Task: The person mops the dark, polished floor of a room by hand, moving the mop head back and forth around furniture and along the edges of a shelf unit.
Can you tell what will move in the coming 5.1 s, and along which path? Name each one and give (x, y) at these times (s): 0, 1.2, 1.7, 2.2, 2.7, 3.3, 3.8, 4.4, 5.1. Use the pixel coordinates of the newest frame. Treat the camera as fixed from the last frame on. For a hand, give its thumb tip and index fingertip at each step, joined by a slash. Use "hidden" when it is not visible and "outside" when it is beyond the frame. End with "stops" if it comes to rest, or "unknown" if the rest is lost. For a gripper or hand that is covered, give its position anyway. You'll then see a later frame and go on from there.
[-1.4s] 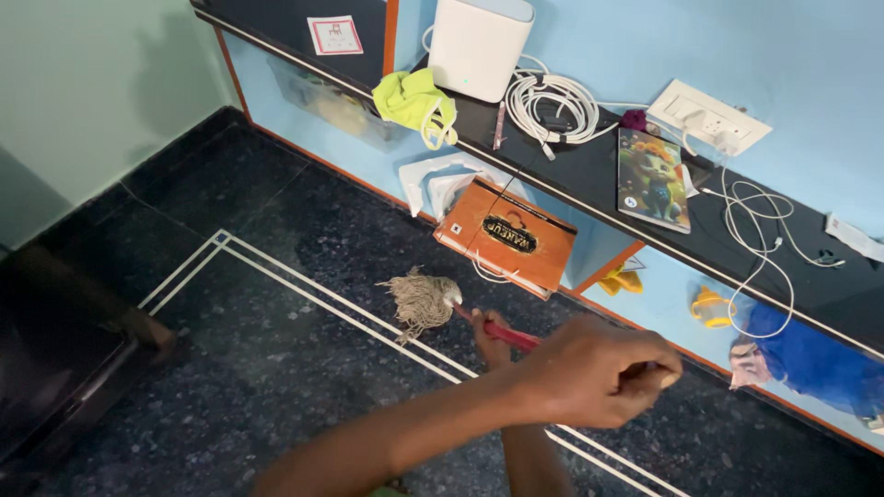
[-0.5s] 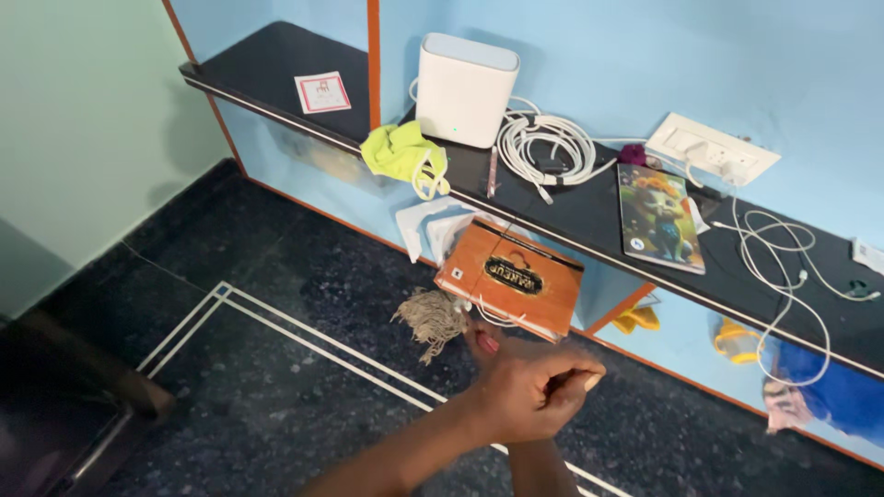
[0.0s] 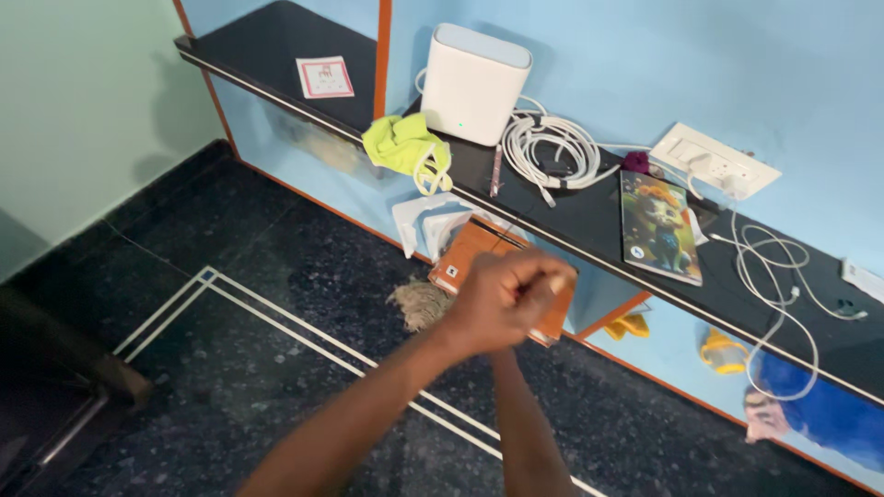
string mop with red handle: (425, 304) (526, 356) (538, 413) (382, 414) outside (253, 486) (422, 387) (549, 391) (568, 372)
left hand: (558, 279)/(567, 273) (660, 371)/(676, 369) (613, 394)/(624, 399) outside outside (242, 388)/(255, 381) (494, 451)/(509, 439) outside (699, 459)/(711, 463)
right hand: (527, 303)/(517, 301) (566, 361)/(571, 344) (508, 380)/(510, 375) (396, 396)/(415, 405) (201, 470)/(224, 460) (281, 438)/(290, 442) (401, 417)/(412, 378) (535, 403)/(525, 395) (641, 411)/(631, 408)

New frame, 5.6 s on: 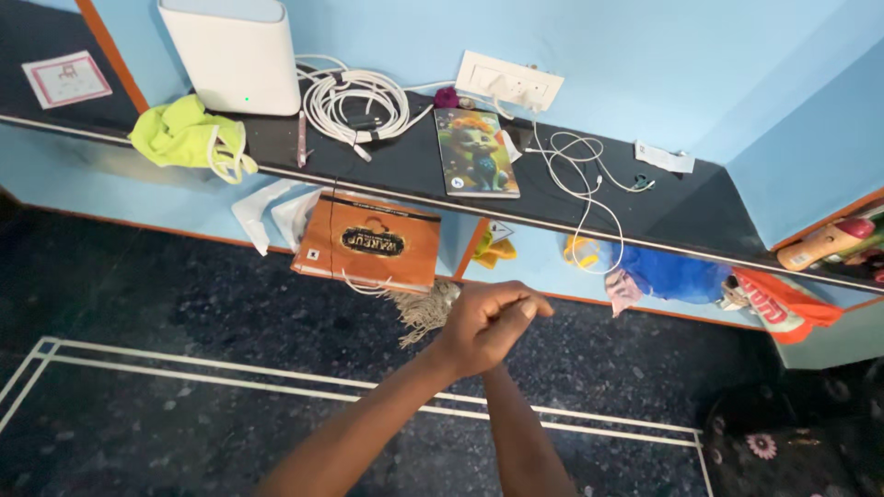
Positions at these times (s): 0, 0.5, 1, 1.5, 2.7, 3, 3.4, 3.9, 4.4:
string mop with red handle: (431, 306) (440, 293) hidden hidden (632, 297) (655, 297) (673, 297) (689, 334) (675, 360)
left hand: (535, 308)/(548, 314) (573, 278)/(585, 282) (539, 281)/(568, 274) (592, 273)/(613, 273) (663, 311)/(676, 312) (688, 308)/(703, 310) (709, 311)/(724, 313) (714, 350)/(728, 355) (731, 425)/(744, 429)
right hand: (499, 305)/(482, 295) (494, 282)/(485, 278) (477, 293)/(479, 282) (523, 302)/(529, 286) (599, 328)/(604, 319) (632, 317)/(620, 310) (637, 329)/(639, 322) (650, 355)/(641, 349) (659, 399)/(630, 392)

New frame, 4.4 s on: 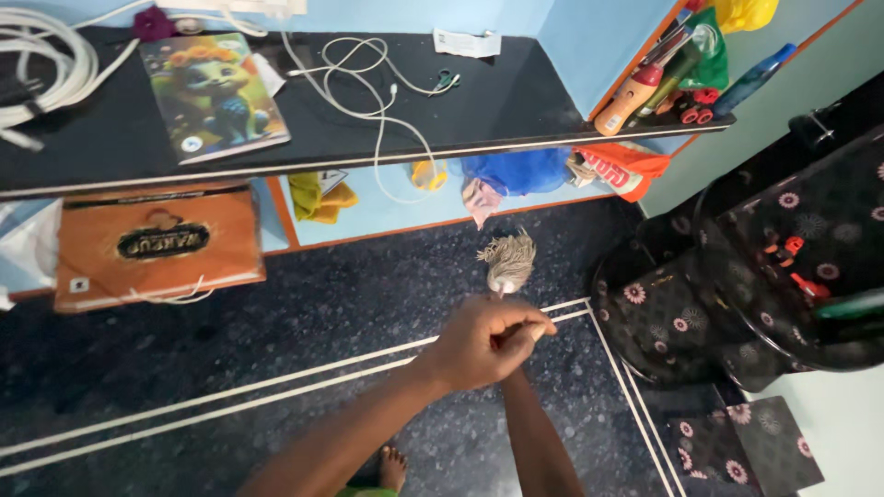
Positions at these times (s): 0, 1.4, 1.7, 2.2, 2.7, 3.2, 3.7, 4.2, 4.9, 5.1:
string mop with red handle: (508, 269) (322, 433) (328, 421) (425, 348) (540, 332) (565, 356) (518, 379) (431, 414) outside outside
left hand: (535, 329)/(547, 328) outside/(506, 478) (535, 379)/(529, 372) (422, 273)/(440, 281) (588, 375)/(597, 376) (636, 437)/(634, 448) (544, 476)/(545, 476) outside outside outside
right hand: (518, 304)/(492, 306) (315, 409)/(321, 407) (330, 378)/(333, 367) (410, 328)/(413, 324) (543, 356)/(543, 340) (565, 378)/(563, 373) (497, 366)/(489, 375) (435, 378)/(399, 393) outside outside

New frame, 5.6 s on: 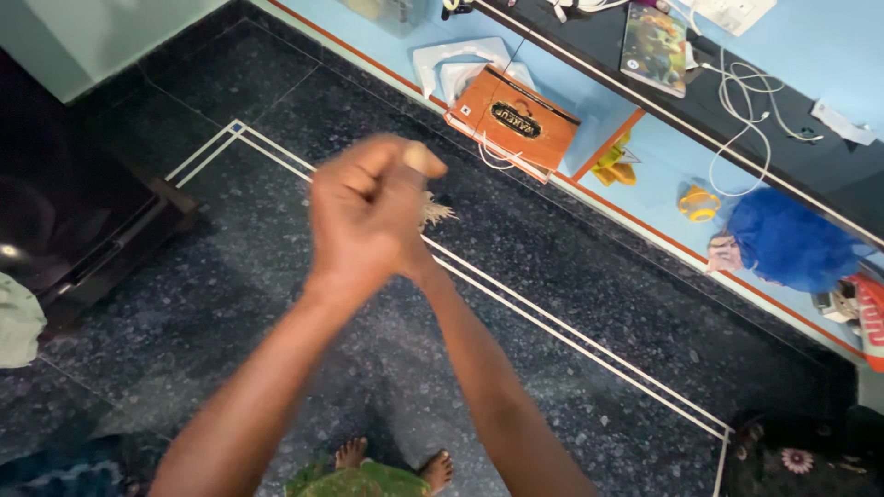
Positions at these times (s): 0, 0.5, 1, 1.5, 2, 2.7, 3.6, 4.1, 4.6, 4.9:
string mop with red handle: (434, 213) (449, 257) (492, 282) (596, 309) (664, 299) (682, 275) (803, 276) (826, 294) (877, 300) (879, 319)
left hand: (413, 160)/(432, 180) (458, 186)/(483, 193) (460, 227)/(487, 229) (555, 301)/(574, 301) (683, 289)/(708, 293) (824, 346)/(849, 351) (851, 262)/(870, 271) outside outside outside
right hand: (370, 246)/(371, 238) (418, 264)/(421, 261) (465, 286)/(471, 284) (548, 323)/(557, 323) (611, 314)/(617, 313) (673, 310)/(678, 328) (721, 299)/(738, 298) (750, 315)/(763, 316) (782, 314)/(796, 314) (807, 333)/(796, 331)

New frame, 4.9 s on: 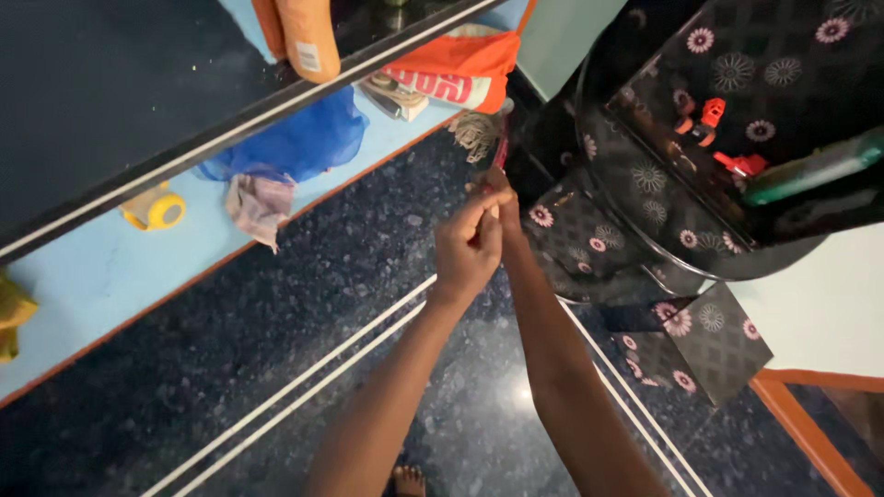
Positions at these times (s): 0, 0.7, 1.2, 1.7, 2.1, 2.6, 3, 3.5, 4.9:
string mop with red handle: (495, 146) (499, 149) (501, 160) (530, 207) (557, 249) (565, 304) (569, 371) (585, 463) (650, 493)
left hand: (492, 208)/(505, 189) (477, 137)/(493, 127) (485, 155)/(502, 145) (652, 152)/(664, 142) (682, 192)/(693, 185) (723, 290)/(724, 279) (785, 421)/(780, 411) outside outside
right hand: (484, 180)/(478, 184) (461, 163)/(470, 151) (467, 178)/(480, 168) (497, 200)/(513, 181) (512, 220)/(515, 222) (519, 260)/(522, 264) (520, 307)/(521, 315) (528, 364)/(532, 360) (570, 417)/(576, 429)

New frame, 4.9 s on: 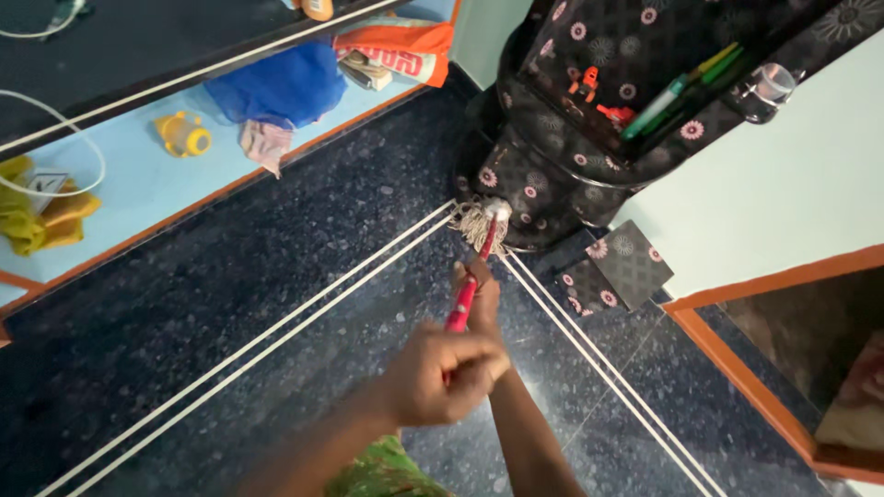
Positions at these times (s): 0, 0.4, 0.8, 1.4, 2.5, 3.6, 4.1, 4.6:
string mop with red handle: (482, 254) (469, 235) (445, 209) (433, 175) (407, 262) (476, 263) (505, 259) (513, 291)
left hand: (494, 359)/(498, 362) (511, 374)/(500, 376) (451, 297)/(446, 304) (419, 233)/(426, 235) (369, 200)/(384, 217) (611, 335)/(601, 333) (641, 333)/(630, 333) (607, 228)/(610, 233)
right hand: (454, 265)/(459, 275) (449, 253)/(454, 258) (424, 227)/(430, 227) (421, 201)/(423, 200) (379, 277)/(380, 272) (483, 277)/(497, 293) (510, 271)/(521, 282) (498, 250)/(500, 252)

